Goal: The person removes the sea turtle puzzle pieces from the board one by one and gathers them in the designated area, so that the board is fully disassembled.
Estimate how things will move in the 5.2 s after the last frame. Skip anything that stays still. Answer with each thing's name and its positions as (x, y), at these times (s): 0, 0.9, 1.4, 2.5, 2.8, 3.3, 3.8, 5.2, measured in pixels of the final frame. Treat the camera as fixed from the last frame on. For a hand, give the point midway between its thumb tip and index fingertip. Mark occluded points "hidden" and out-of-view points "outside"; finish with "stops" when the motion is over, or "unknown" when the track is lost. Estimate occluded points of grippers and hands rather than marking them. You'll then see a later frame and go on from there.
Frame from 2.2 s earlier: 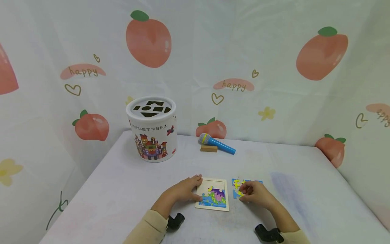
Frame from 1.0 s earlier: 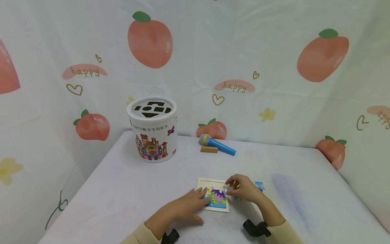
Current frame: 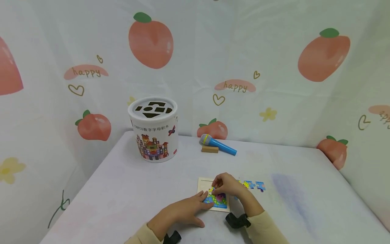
green and yellow puzzle piece: (213, 194) (214, 192) (214, 193) (229, 194) (237, 194) (245, 194) (251, 196) (251, 197)
right hand: (210, 192) (210, 189) (211, 189) (228, 189) (235, 190) (244, 191) (249, 192) (252, 201)

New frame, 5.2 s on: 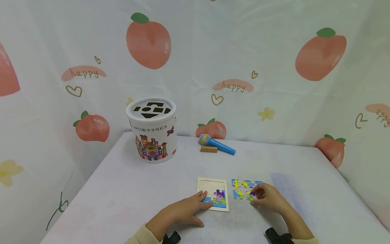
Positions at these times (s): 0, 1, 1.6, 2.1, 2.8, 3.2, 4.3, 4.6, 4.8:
purple and pink puzzle piece: (220, 194) (220, 194) (220, 194) (220, 194) (219, 193) (219, 194) (220, 190) (225, 187) (229, 187)
right hand: (251, 200) (250, 200) (235, 189) (218, 190) (217, 194) (217, 194) (220, 189) (225, 186) (230, 186)

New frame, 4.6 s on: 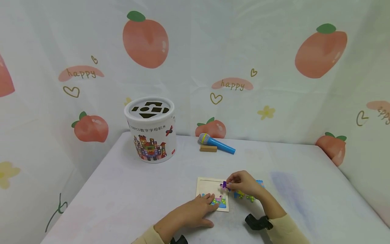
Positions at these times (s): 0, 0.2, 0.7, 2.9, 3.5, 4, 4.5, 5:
purple and pink puzzle piece: (224, 187) (229, 187) (244, 189) (262, 195) stops
right hand: (225, 186) (230, 186) (244, 188) (264, 199) (264, 198) (262, 194) (237, 189) (215, 191)

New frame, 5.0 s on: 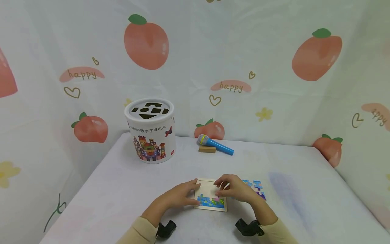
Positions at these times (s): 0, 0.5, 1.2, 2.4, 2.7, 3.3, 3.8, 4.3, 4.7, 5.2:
blue corner puzzle piece: (202, 201) (202, 201) (202, 201) (204, 200) (208, 202) (222, 204) (231, 206) (237, 206) stops
right hand: (213, 191) (200, 198) (200, 200) (204, 196) (208, 199) (222, 200) (231, 202) (236, 203) (237, 208) (237, 210)

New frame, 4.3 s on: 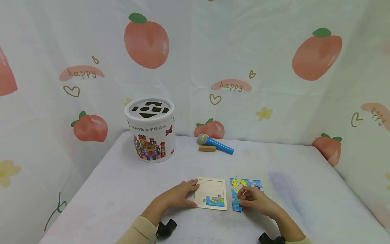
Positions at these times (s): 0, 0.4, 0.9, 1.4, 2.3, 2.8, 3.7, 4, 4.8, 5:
right hand: (236, 202) (237, 207) (237, 209) (238, 209) (227, 201) (210, 198) (210, 202) (209, 202) (213, 200) (217, 202)

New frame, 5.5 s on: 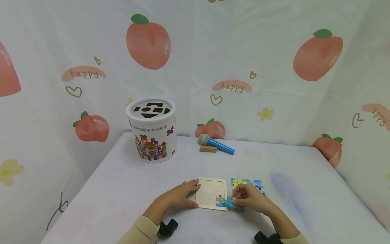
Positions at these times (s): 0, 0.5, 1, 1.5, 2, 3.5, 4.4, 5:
blue edge puzzle piece with green patch: (231, 203) (241, 204) (250, 206) stops
right hand: (232, 202) (242, 204) (252, 206) (253, 207) (253, 208) (253, 211) (247, 206) (226, 199)

